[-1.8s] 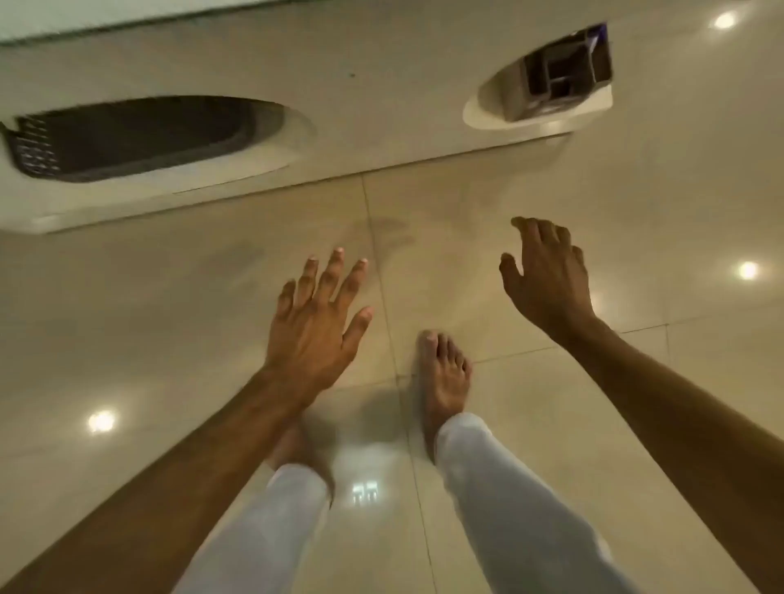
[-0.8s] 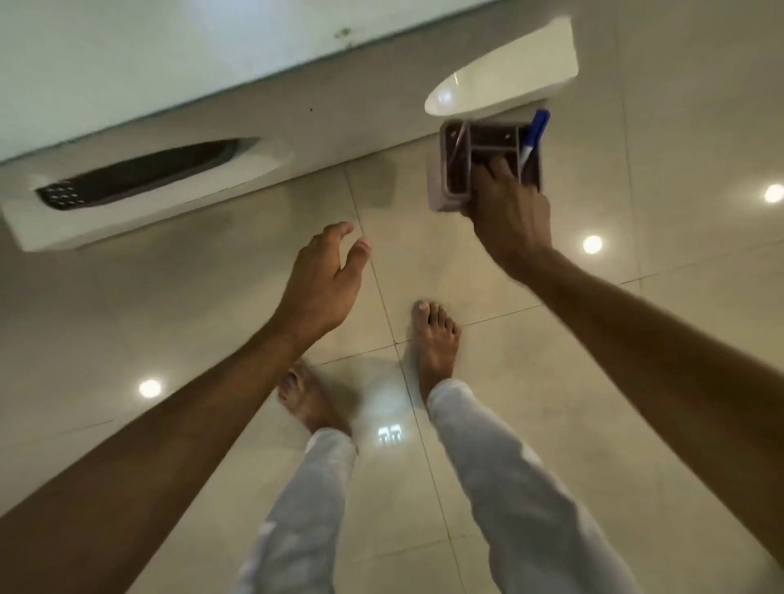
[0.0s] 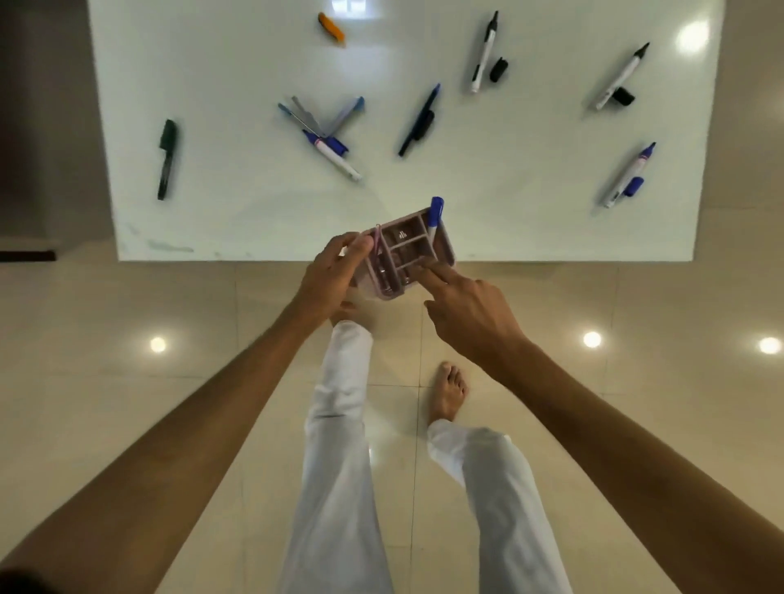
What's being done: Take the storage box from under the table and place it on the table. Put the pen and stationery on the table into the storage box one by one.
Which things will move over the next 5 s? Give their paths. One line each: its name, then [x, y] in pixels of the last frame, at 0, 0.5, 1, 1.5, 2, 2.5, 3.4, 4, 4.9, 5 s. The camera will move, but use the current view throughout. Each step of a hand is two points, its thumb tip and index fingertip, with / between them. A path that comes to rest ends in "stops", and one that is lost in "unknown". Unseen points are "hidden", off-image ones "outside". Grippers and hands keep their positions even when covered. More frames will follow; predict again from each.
pink compartment storage box: [407, 252] [233, 238] [246, 186] [261, 191] [272, 193] stops
silver and blue nail clipper: [321, 121] [321, 121] [321, 121] [321, 121] [321, 121] [321, 121] [315, 109] [224, 118] [273, 204] [280, 189]
left hand: [370, 236]/[366, 239] [201, 220]/[205, 207] [206, 160]/[218, 164] [210, 164]/[234, 170] [205, 179]/[227, 186] [172, 220]/[187, 217] [159, 301]/[178, 300] [160, 248]/[170, 246] [264, 220]/[267, 234] [271, 212]/[273, 221]
right hand: [432, 300]/[414, 265] [339, 207]/[331, 206] [311, 226]/[307, 207] [315, 212]/[311, 212] [326, 190]/[318, 189] [317, 127]/[323, 120] [321, 97]/[335, 99] [191, 124]/[240, 98] [215, 191]/[262, 186] [217, 190]/[253, 172]

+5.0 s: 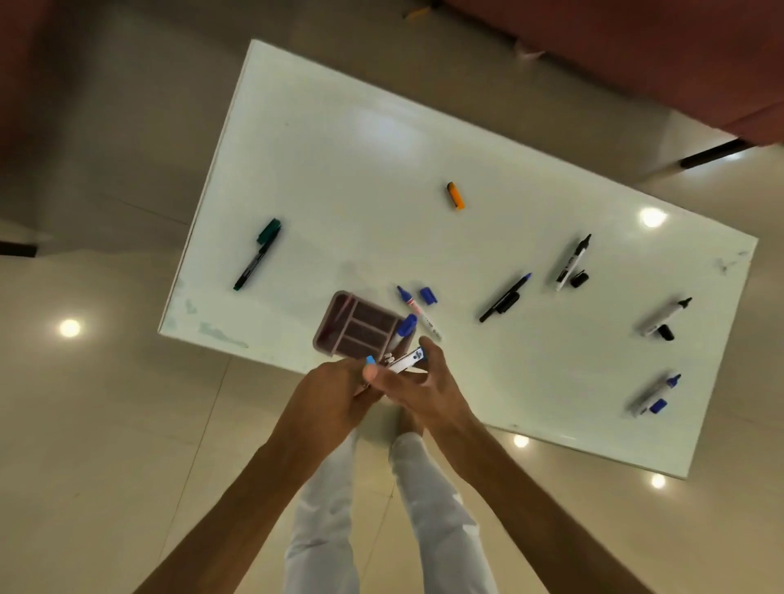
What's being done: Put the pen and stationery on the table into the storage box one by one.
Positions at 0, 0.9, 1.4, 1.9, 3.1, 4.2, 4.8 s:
silver and blue nail clipper: [398, 361] [404, 350] [390, 334] [384, 333] [382, 342] stops
white marker with blue tip: [419, 312] [419, 312] [419, 312] [419, 312] [418, 314] [569, 379] [466, 349]
blue marker cap: [428, 295] [428, 295] [428, 295] [428, 295] [428, 295] [450, 285] [422, 303]
left hand: [381, 379]/[372, 379] [368, 380]/[354, 351] [291, 347]/[295, 338] [325, 339]/[324, 326] [319, 327]/[322, 317] [457, 297]/[452, 290] [447, 305]/[436, 303]
right hand: [360, 373]/[383, 345] [409, 342]/[425, 335] [406, 328]/[420, 331] [386, 320]/[404, 323] [431, 331]/[438, 329] [561, 406]/[564, 406] [482, 379]/[483, 371]

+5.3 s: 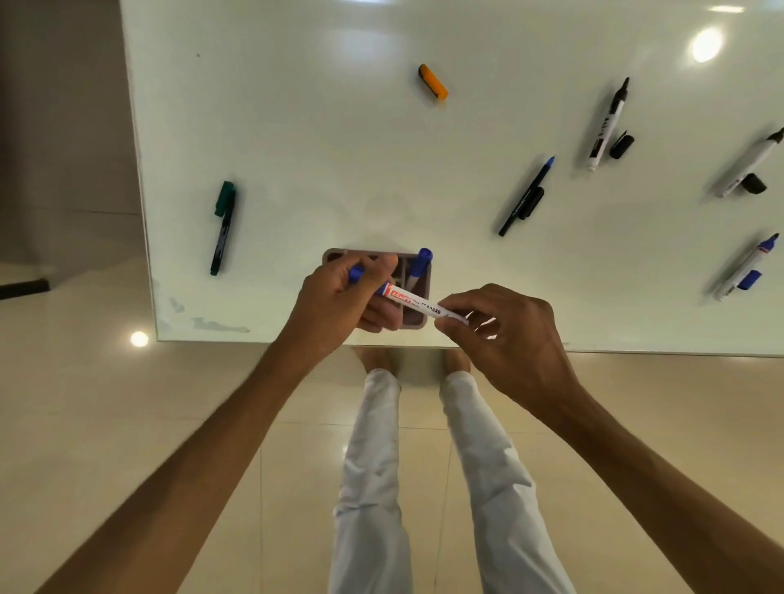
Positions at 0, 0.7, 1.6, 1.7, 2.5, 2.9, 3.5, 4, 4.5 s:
white marker with blue tip: [414, 303] [317, 296] [443, 293] [433, 297] [416, 282] stops
blue marker cap: [363, 277] [282, 287] [469, 290] [455, 298] [419, 270] stops
thin dark green pen: [222, 240] [222, 240] [222, 240] [243, 260] hidden hidden [330, 345] [407, 520] outside
green pen cap: [225, 198] [225, 198] [225, 198] [241, 204] [256, 207] [273, 208] [373, 357] [456, 491] outside
left hand: [381, 260]/[384, 284] [272, 257]/[294, 293] [241, 218]/[212, 200] [233, 218]/[214, 203] [271, 223]/[241, 201] [277, 199]/[268, 210] [362, 336]/[361, 368] [416, 528]/[438, 539] outside
right hand: [440, 317]/[438, 309] [320, 299]/[331, 305] [426, 294]/[429, 284] [417, 298]/[423, 279] [478, 301]/[494, 272] [424, 292]/[433, 267] [370, 372]/[362, 332] [454, 510]/[451, 488] outside

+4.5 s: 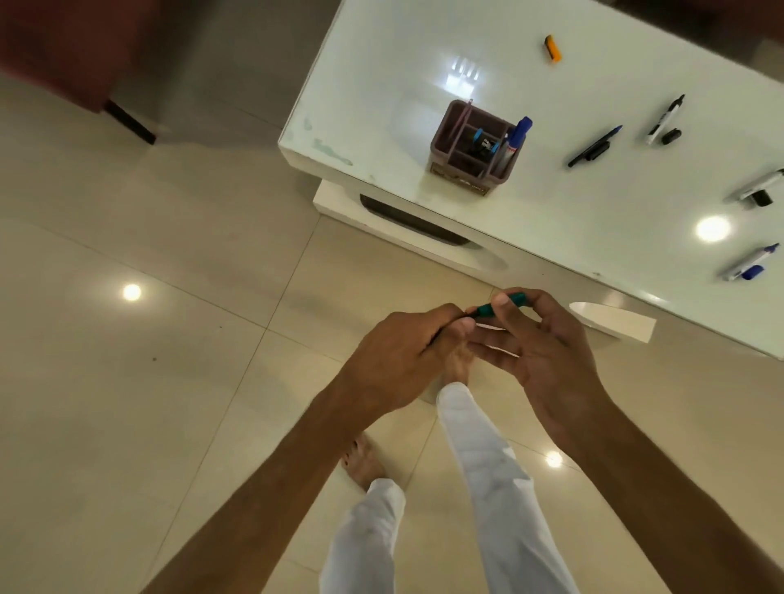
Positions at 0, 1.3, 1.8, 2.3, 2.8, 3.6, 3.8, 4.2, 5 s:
thin dark green pen: [463, 317] [444, 290] [409, 126] outside outside [520, 84] [527, 83] [461, 124] [449, 121]
green pen cap: [502, 304] [488, 287] [476, 142] [276, 31] outside [555, 97] [560, 92] [468, 120] [457, 104]
left hand: [469, 322]/[461, 349] [424, 314]/[461, 252] [364, 73]/[430, 109] outside/[279, 15] outside [326, 23]/[365, 65] [362, 39]/[400, 78] [368, 57]/[404, 101] [409, 112]/[429, 137]
right hand: [501, 303]/[492, 305] [442, 295]/[441, 291] [430, 157]/[425, 159] [236, 34]/[241, 48] outside [539, 90]/[538, 96] [542, 85]/[539, 91] [469, 117]/[469, 126] [519, 124]/[523, 107]

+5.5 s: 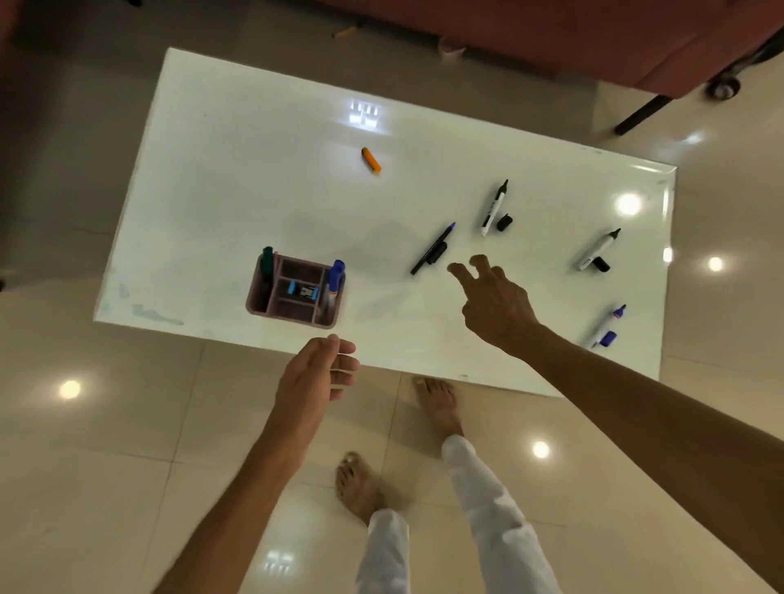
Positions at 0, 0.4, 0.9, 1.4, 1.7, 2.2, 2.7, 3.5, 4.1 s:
black pen with blue tip: [432, 247] [442, 257] [483, 258] [530, 322] [563, 326] [604, 324] [570, 422] [509, 366] [528, 300]
slim black pen cap: [437, 252] [454, 263] [478, 279] [523, 335] [523, 348] [516, 358] [467, 428] [427, 374] [485, 302]
left hand: [332, 338]/[354, 353] [351, 327]/[372, 339] [447, 306]/[439, 309] [532, 340]/[536, 329] [511, 350]/[527, 347] [510, 341]/[513, 338] [493, 417]/[491, 422] [455, 350]/[441, 368] [446, 261]/[460, 292]
right hand: [477, 301]/[455, 266] [472, 260]/[452, 267] [486, 266]/[488, 262] [530, 332]/[531, 329] [558, 327]/[556, 323] [606, 328]/[595, 326] [574, 421]/[556, 414] [521, 365]/[512, 356] [519, 306]/[514, 301]

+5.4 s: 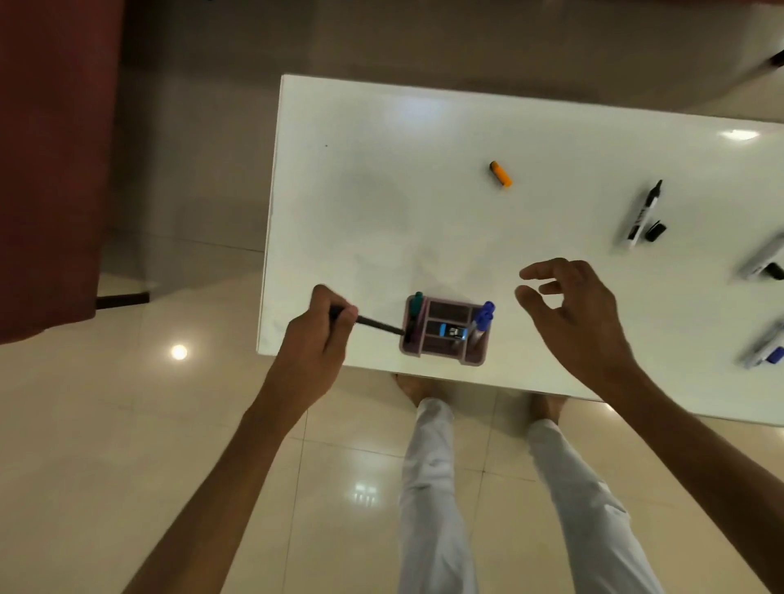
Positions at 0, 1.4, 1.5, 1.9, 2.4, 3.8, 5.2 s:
black pen with blue tip: [371, 322] [432, 321] [432, 321] [432, 321] [432, 321] [432, 321] hidden
slim black pen cap: [338, 314] [432, 302] [432, 302] [432, 302] [432, 302] [432, 302] hidden
white marker with black tip: [644, 213] [656, 264] [691, 274] [742, 220] outside [604, 264] hidden
black marker cap: [655, 230] [644, 303] [662, 317] [662, 266] [663, 180] [582, 233] hidden
left hand: [355, 307]/[350, 314] [612, 303]/[594, 271] [651, 317]/[639, 275] [714, 266]/[731, 220] [631, 179]/[683, 182] [570, 224]/[571, 223] [551, 286]/[547, 286]
right hand: [525, 290]/[526, 278] [636, 281]/[617, 280] [664, 290]/[637, 287] [714, 238]/[683, 224] outside/[777, 210] outside [777, 348]/[774, 350]

